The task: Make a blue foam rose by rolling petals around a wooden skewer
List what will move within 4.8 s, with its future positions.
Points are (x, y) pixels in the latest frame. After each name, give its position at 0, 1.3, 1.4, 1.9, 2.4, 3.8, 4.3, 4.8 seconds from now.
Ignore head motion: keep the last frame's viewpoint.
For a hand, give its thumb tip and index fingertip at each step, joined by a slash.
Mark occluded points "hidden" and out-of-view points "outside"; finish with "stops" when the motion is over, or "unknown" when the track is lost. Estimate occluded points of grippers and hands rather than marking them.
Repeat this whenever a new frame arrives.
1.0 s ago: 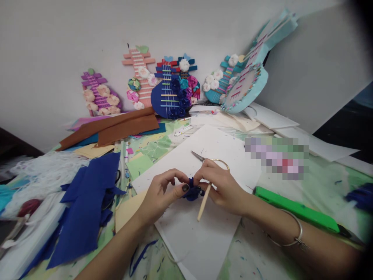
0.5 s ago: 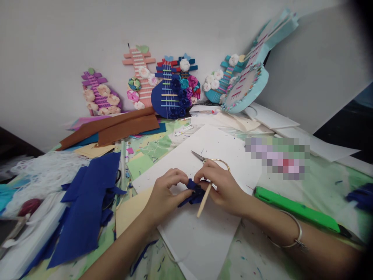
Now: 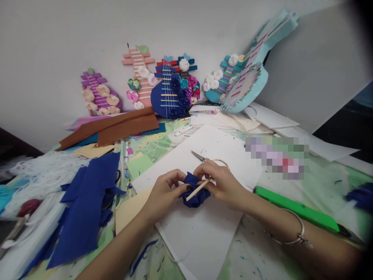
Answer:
wooden skewer: (204, 184) (202, 179) (205, 174) (211, 170) stops
left hand: (192, 184)/(189, 186) (188, 181)/(186, 180) (187, 180)/(184, 180) (189, 182)/(190, 176) (188, 182)/(191, 173) (188, 185)/(191, 176) (190, 185)/(190, 179) (189, 185)/(188, 178)
right hand: (202, 182)/(196, 182) (200, 182)/(192, 174) (198, 180)/(192, 167) (199, 173)/(203, 177) (199, 173)/(203, 176) (194, 180)/(206, 182) (195, 180)/(205, 178) (199, 180)/(194, 179)

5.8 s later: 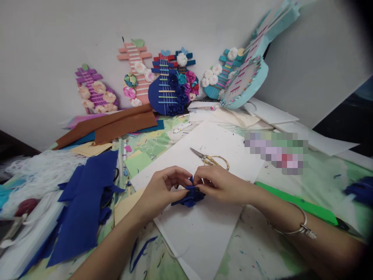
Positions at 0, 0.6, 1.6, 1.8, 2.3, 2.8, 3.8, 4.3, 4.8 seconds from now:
left hand: (192, 192)/(192, 178) (191, 193)/(194, 175) (191, 189)/(192, 174) (192, 186)/(192, 172) (190, 189)/(190, 165) (190, 191)/(189, 163) (188, 188)/(187, 163) (188, 188)/(188, 165) (189, 186)/(189, 167)

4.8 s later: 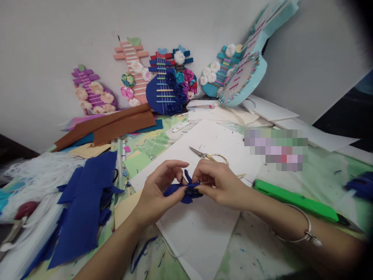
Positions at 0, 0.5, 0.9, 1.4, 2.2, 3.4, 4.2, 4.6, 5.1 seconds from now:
blue foam rose: (186, 191) (187, 191) (186, 190) (188, 190) (189, 191) (186, 185) stops
left hand: (188, 185)/(187, 167) (187, 185)/(187, 168) (186, 185)/(188, 169) (186, 186)/(190, 173) (187, 189)/(191, 177) (185, 187)/(191, 180) (183, 185)/(181, 174) stops
right hand: (199, 187)/(196, 186) (199, 186)/(196, 186) (200, 186)/(197, 186) (201, 185)/(197, 185) (202, 187)/(198, 186) (200, 183)/(195, 183) (199, 180)/(195, 181) (199, 179)/(195, 181) unknown

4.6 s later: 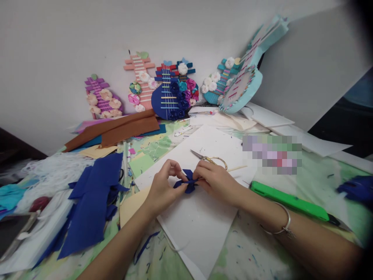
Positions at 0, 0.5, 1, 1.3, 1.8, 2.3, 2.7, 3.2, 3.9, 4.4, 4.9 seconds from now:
blue foam rose: (187, 182) (187, 182) (187, 183) (187, 183) (187, 183) (187, 182) (187, 180) (181, 175) (181, 176) (194, 187) (196, 189)
wooden skewer: (213, 175) (213, 175) (212, 175) (212, 175) (210, 175) (210, 175) (213, 175) (208, 170) (211, 166) (202, 170) (200, 175)
left hand: (186, 183)/(180, 173) (185, 184)/(182, 174) (185, 185)/(183, 178) (184, 186)/(180, 183) (184, 186)/(178, 186) (184, 185)/(183, 187) (188, 181)/(188, 181) (181, 177)/(179, 176) (180, 176)/(178, 175) (191, 188)/(190, 182) (194, 188)/(192, 176)

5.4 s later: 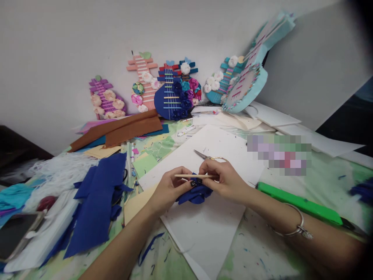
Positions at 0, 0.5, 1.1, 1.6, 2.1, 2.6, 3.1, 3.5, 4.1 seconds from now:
wooden skewer: (205, 177) (204, 174) (202, 175) (202, 175) (200, 177) (200, 176) (198, 178) (206, 172) (213, 168)
left hand: (197, 181)/(194, 181) (194, 180)/(191, 180) (190, 179)/(188, 179) (198, 186)/(196, 181) (194, 185)/(190, 177) (193, 184)/(190, 177) (195, 185)/(191, 175) (194, 180)/(192, 173) (191, 174)/(193, 173)
right hand: (205, 180)/(204, 180) (202, 181)/(201, 178) (203, 181)/(199, 181) (203, 181)/(201, 183) (203, 180)/(199, 182) (204, 179)/(199, 178) (204, 181)/(198, 178) (203, 172)/(199, 175) (202, 170)/(201, 173)

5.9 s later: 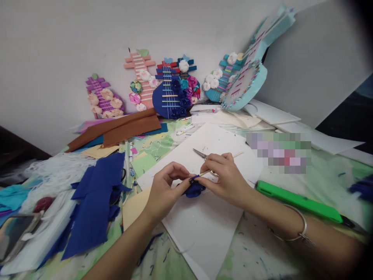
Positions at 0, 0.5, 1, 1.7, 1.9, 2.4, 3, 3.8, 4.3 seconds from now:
blue foam rose: (194, 187) (194, 188) (193, 186) (191, 186) (190, 184) (190, 181) (193, 186) (193, 188) (197, 192)
wooden skewer: (211, 170) (212, 168) (211, 168) (215, 168) (204, 154) (198, 149) (202, 153) (205, 155) (215, 157)
left hand: (193, 178)/(187, 175) (192, 180)/(189, 172) (191, 181)/(189, 175) (188, 186)/(192, 180) (186, 179)/(182, 172) (189, 175)/(179, 170) (193, 179)/(183, 171) (194, 185)/(184, 174) (195, 187)/(185, 174)
right hand: (196, 178)/(202, 176) (197, 177)/(203, 175) (199, 176)/(202, 175) (198, 180)/(199, 182) (203, 176)/(199, 174) (199, 176)/(198, 176) (199, 178)/(198, 182) stops

